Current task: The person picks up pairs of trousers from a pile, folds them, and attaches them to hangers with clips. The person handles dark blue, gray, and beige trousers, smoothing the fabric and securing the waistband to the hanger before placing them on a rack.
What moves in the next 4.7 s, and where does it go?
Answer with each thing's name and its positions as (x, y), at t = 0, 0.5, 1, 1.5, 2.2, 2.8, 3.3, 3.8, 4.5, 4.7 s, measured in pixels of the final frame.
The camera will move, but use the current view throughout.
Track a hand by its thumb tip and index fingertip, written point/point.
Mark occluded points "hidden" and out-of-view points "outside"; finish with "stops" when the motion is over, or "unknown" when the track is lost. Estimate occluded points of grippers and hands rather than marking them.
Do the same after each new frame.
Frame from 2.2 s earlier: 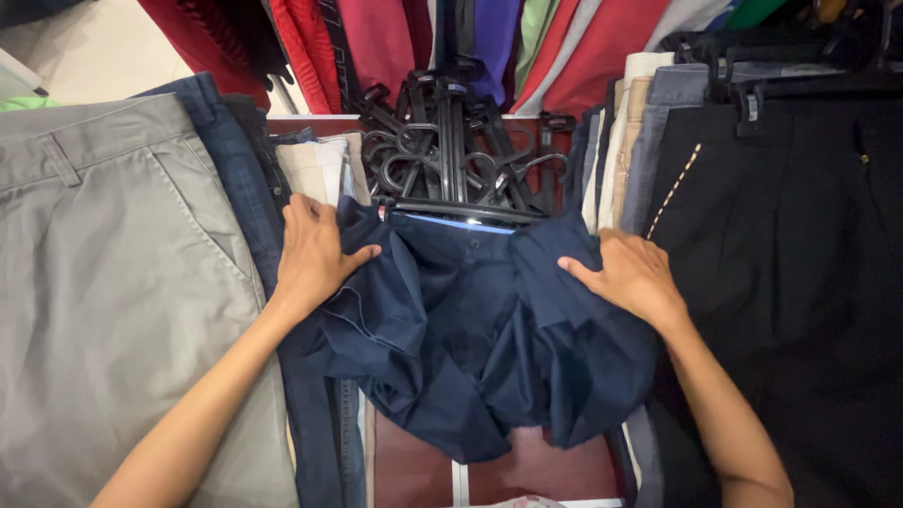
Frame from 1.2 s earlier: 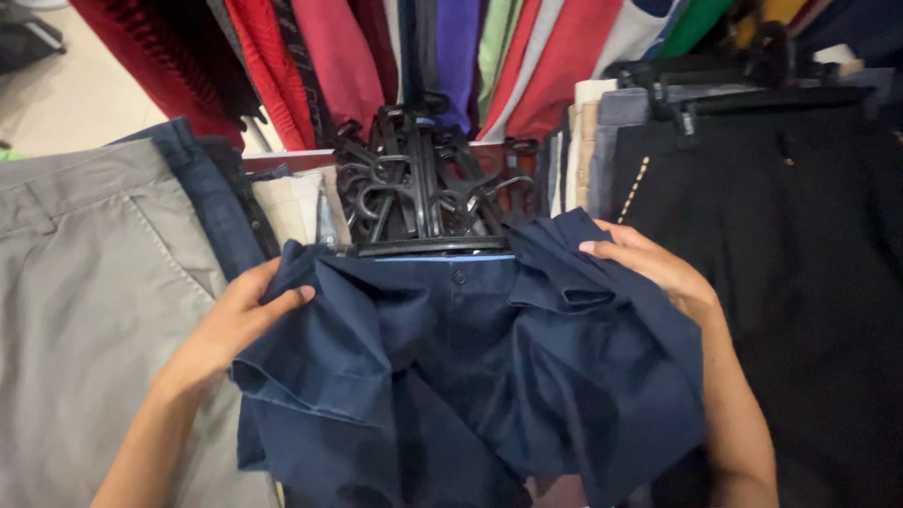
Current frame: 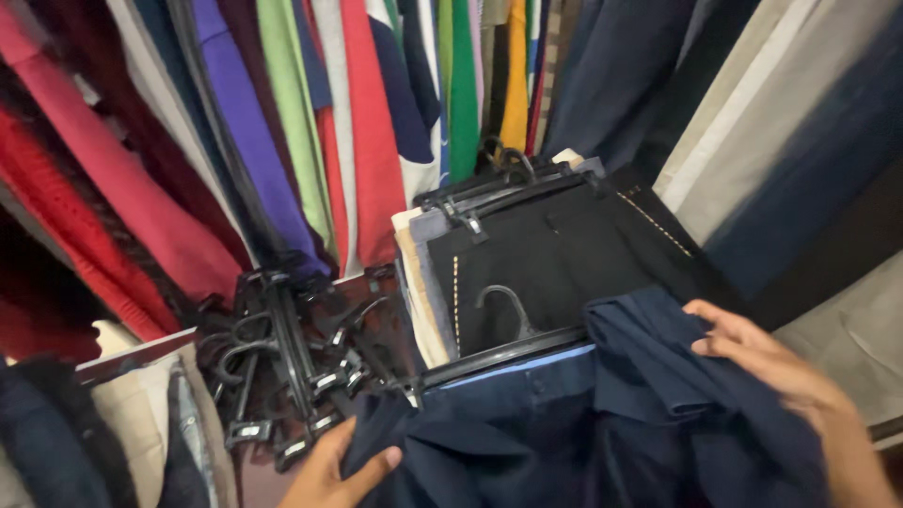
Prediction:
navy blue trousers on a black clip hanger: (578, 437) (653, 405) (625, 337) (579, 298) (583, 295) (611, 283) (610, 299) (642, 295) (628, 294) (628, 293)
left hand: (393, 457)/(391, 420) (492, 399)/(491, 372) (507, 319)/(510, 304) (469, 248)/(455, 221) (489, 299)/(469, 233) (600, 338)/(636, 294) (709, 402)/(732, 348) (684, 369)/(703, 356) (767, 392)/(797, 361) (765, 362)/(787, 339)
right hand: (706, 343)/(688, 316) (743, 298)/(746, 269) (750, 200)/(751, 169) (664, 183)/(662, 161) (626, 213)/(660, 192) (840, 409)/(860, 350) outside/(861, 495) outside (860, 450)/(887, 443) (864, 437)/(874, 438)

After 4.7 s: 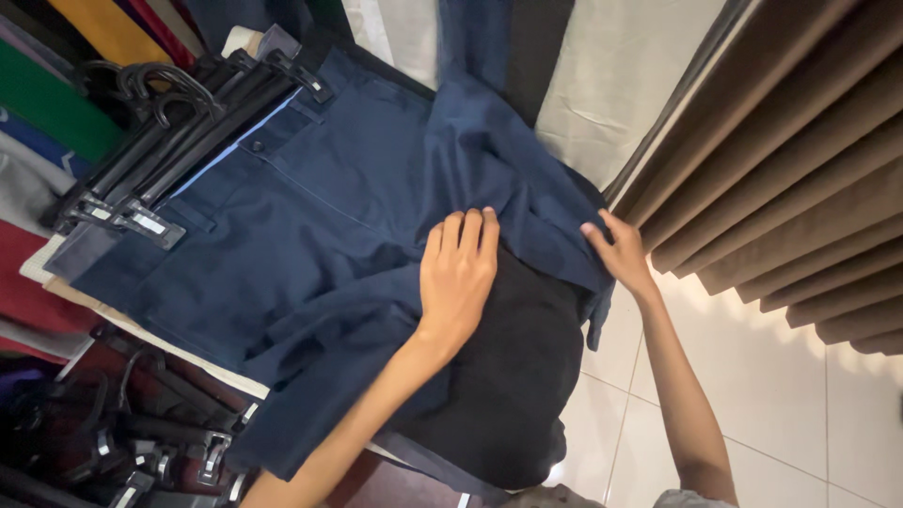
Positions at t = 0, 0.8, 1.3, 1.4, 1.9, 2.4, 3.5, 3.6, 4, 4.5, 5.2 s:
navy blue trousers on a black clip hanger: (360, 240) (355, 252) (356, 257) (352, 260) (345, 266) (354, 292) (377, 320) (373, 314) (366, 307) (377, 314) (383, 313)
left hand: (483, 241)/(485, 210) (498, 300)/(506, 276) (499, 311)/(507, 289) (499, 318)/(506, 290) (442, 357)/(441, 307) (407, 405)/(375, 346) (423, 440)/(425, 415) (401, 440)/(399, 419) (397, 464)/(395, 437) (404, 435)/(404, 424) (402, 454)/(414, 436)
right hand: (584, 226)/(591, 219) (586, 234)/(585, 246) (591, 204)/(588, 207) (567, 220)/(566, 216) (500, 162)/(504, 156) (503, 189)/(500, 178) (560, 397)/(531, 361) (595, 395)/(567, 359) (632, 381)/(613, 345) (471, 400)/(472, 380) (562, 335)/(562, 340)

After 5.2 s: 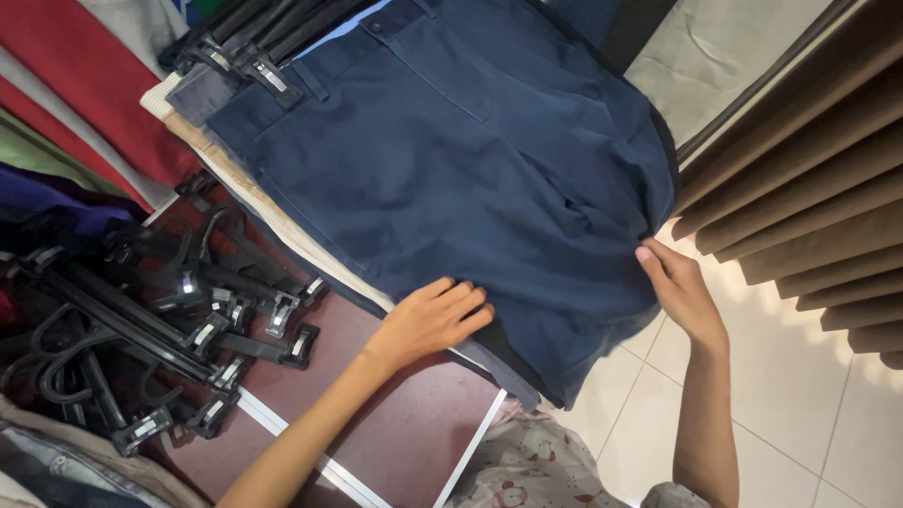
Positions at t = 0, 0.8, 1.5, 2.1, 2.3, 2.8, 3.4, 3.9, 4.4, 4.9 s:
navy blue trousers on a black clip hanger: (466, 190) (456, 198) (455, 197) (460, 198) (450, 200) (466, 228) (470, 195) (470, 180) (477, 185) (480, 223)
left hand: (466, 322)/(481, 307) (474, 336)/(478, 304) (488, 334)/(483, 270) (466, 319)/(453, 273) (390, 253)/(361, 213) (338, 183)/(272, 123) (280, 144)/(257, 98) (251, 150)/(247, 92) (282, 189)/(249, 136) (270, 346)/(226, 310)
right hand: (639, 250)/(635, 257) (564, 217)/(573, 182) (533, 197)/(544, 182) (552, 168)/(540, 144) (477, 134)/(485, 90) (386, 88)/(389, 34) outside outside outside (306, 102)/(294, 61)

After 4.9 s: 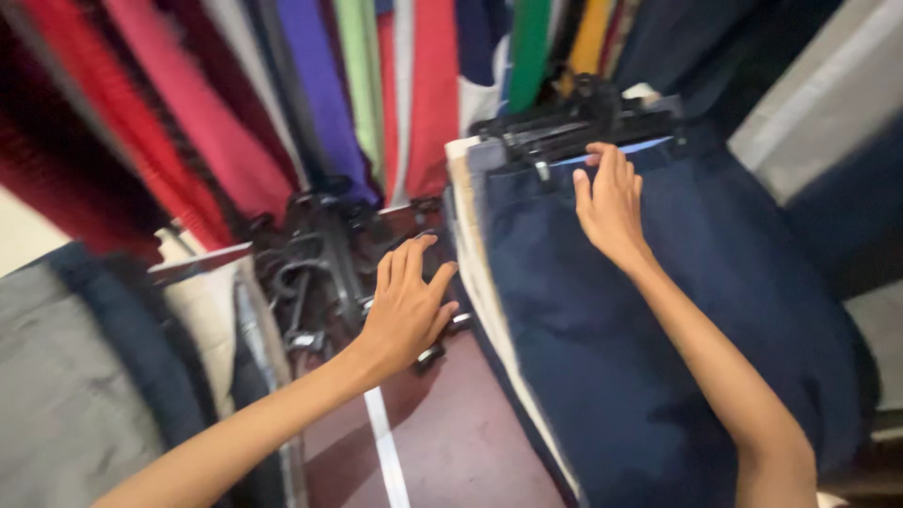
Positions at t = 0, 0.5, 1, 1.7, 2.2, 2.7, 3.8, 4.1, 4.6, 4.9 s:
gray trousers: (63, 395) (63, 395) (63, 395) (63, 395) outside outside outside outside outside outside
left hand: (454, 307)/(454, 264) (284, 414)/(256, 369) outside outside outside outside outside outside outside outside
right hand: (579, 175)/(591, 148) (362, 266)/(355, 235) (147, 457)/(129, 427) outside/(94, 507) outside outside outside outside outside (59, 435)/(56, 431)

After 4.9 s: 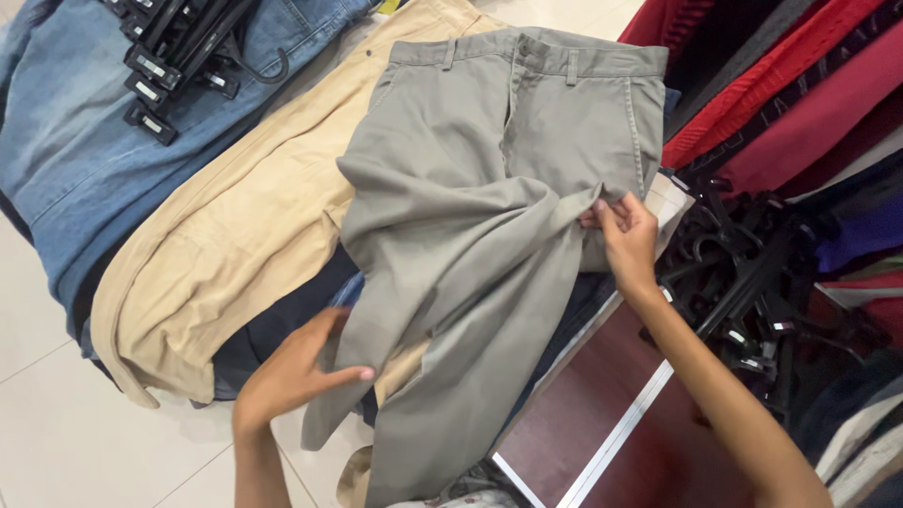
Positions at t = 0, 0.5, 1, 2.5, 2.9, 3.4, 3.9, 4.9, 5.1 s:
gray trousers: (487, 226) (491, 225) (523, 243) (514, 221) (526, 205) (512, 210) (508, 154) (514, 161) (513, 166)
left hand: (371, 370)/(350, 305) (367, 308)/(360, 282) (416, 284)/(403, 276) (487, 242)/(479, 205) (499, 291)/(479, 224) (460, 284)/(463, 270) (401, 87)/(362, 51) (417, 138)/(379, 133) (416, 138)/(394, 138)
right hand: (597, 199)/(593, 194) (528, 376)/(530, 343) (685, 297)/(663, 293) (660, 377)/(643, 368) (661, 250)/(693, 147) (587, 291)/(589, 223) (636, 155)/(658, 121) (634, 192)/(669, 176) (635, 196)/(672, 174)

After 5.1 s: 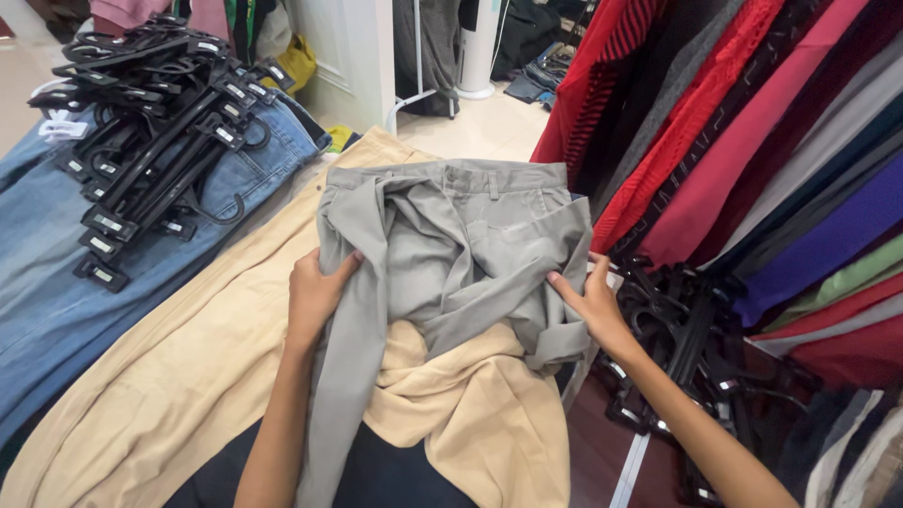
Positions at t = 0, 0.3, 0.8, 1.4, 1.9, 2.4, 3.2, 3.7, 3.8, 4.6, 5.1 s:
gray trousers: (444, 268) (448, 267) (507, 268) (664, 313) (719, 489) (679, 497) outside outside outside (681, 502) outside
left hand: (359, 254)/(341, 256) (354, 245)/(352, 236) (426, 256)/(424, 224) (589, 266)/(594, 221) (649, 375)/(658, 348) (581, 421)/(569, 375) (622, 399)/(617, 395) (608, 455)/(599, 416) (634, 408)/(631, 378) (618, 360)/(633, 344) (597, 400)/(622, 401)
right hand: (553, 278)/(580, 256) (557, 268)/(555, 262) (626, 283)/(618, 275) (836, 373)/(825, 357) outside outside outside outside (745, 473)/(749, 460) (725, 450)/(717, 421) (717, 418)/(710, 409)

